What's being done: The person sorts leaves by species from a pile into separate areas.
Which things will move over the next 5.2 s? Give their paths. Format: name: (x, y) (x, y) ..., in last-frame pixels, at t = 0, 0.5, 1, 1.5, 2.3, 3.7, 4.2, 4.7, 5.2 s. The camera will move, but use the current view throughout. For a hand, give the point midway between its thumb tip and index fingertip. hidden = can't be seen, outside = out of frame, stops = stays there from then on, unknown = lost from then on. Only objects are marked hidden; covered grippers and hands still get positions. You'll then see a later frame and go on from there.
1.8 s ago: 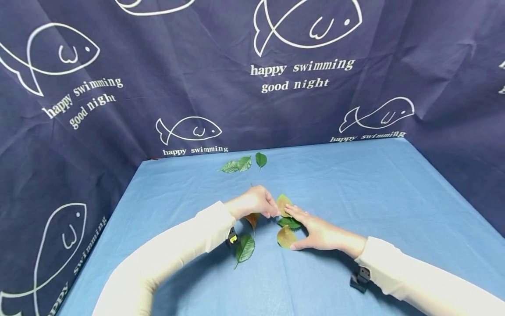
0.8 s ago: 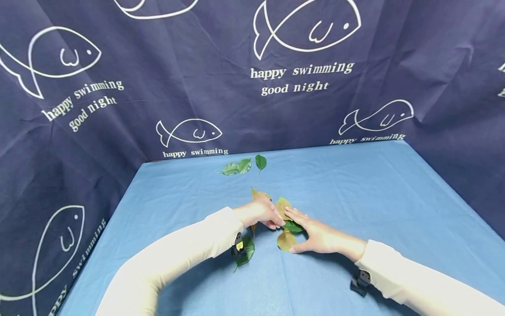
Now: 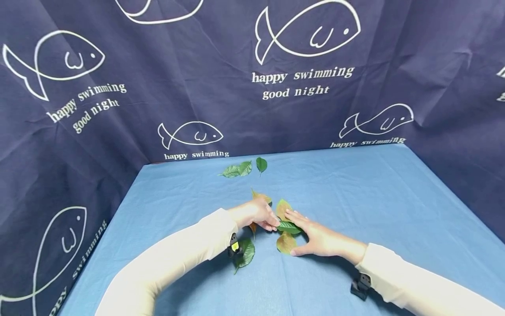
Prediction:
dark green leaf: (289, 227) (281, 222) (275, 215) (274, 198) (275, 180) (276, 165) (275, 168) stops
left hand: (284, 226) (277, 221) (272, 210) (269, 195) (272, 180) (273, 165) (270, 166) (268, 164) (266, 162)

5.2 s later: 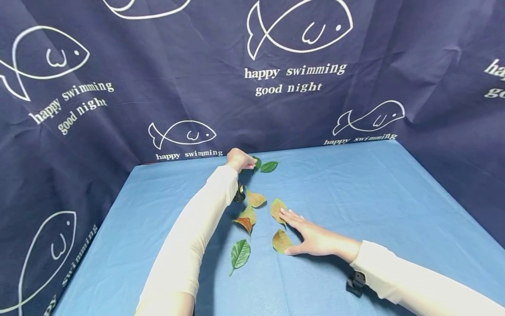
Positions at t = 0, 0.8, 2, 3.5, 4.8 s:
left hand: (260, 161) (255, 160) (253, 173) (251, 208) (244, 232)

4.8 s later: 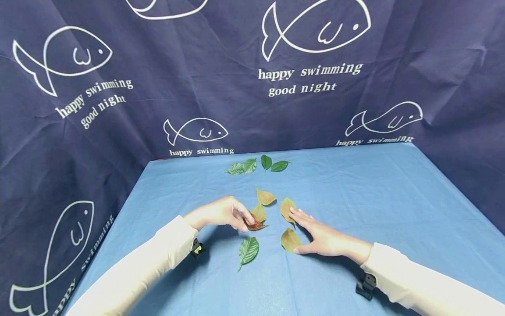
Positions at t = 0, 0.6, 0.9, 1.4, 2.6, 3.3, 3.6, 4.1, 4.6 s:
veined green leaf: (249, 250) (249, 250) (249, 253) (246, 258) (249, 245) (257, 216) (271, 205) (286, 192) (295, 184)
left hand: (254, 229) (253, 240) (254, 242) (253, 247) (251, 235) (259, 209) (271, 199) (284, 187) (293, 179)

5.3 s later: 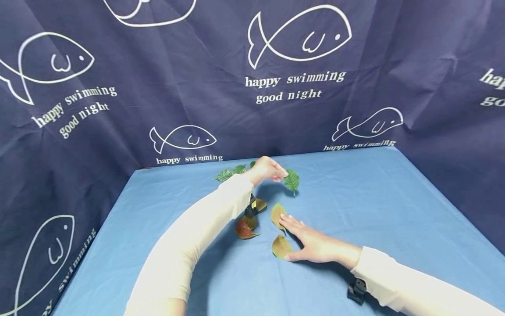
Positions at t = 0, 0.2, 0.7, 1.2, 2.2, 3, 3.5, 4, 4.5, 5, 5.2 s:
veined green leaf: (291, 180) (293, 177) (291, 169) stops
left hand: (291, 176) (293, 172) (291, 165) (288, 162) (283, 158) (278, 152) (268, 154) (258, 171) (242, 191) (242, 218) (244, 221)

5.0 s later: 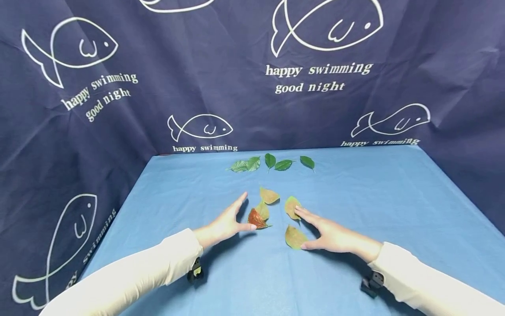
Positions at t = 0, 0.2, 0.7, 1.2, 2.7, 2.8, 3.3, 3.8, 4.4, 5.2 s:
yellow-brown leaf: (295, 238) (295, 238) (295, 238) (293, 238) (292, 239) (292, 239) (290, 227) (283, 208) (264, 189) (244, 176)
right hand: (303, 228) (303, 228) (302, 229) (303, 226) (309, 245) (309, 244) (308, 233) (299, 215) (281, 193) (258, 180)

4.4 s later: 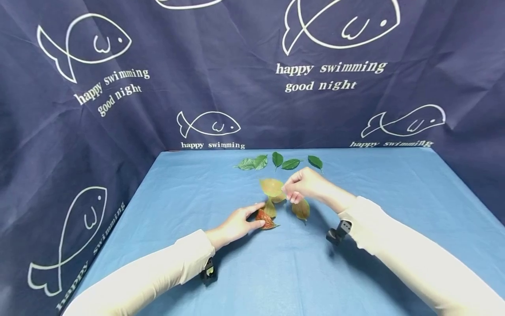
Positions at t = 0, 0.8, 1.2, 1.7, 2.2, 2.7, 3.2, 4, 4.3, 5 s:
yellow-brown leaf: (272, 187) (251, 174) (246, 175) (245, 179) stops
right hand: (289, 192) (265, 178) (259, 179) (256, 182) (256, 183) (257, 181) (261, 170) (273, 183) (272, 184) (271, 187)

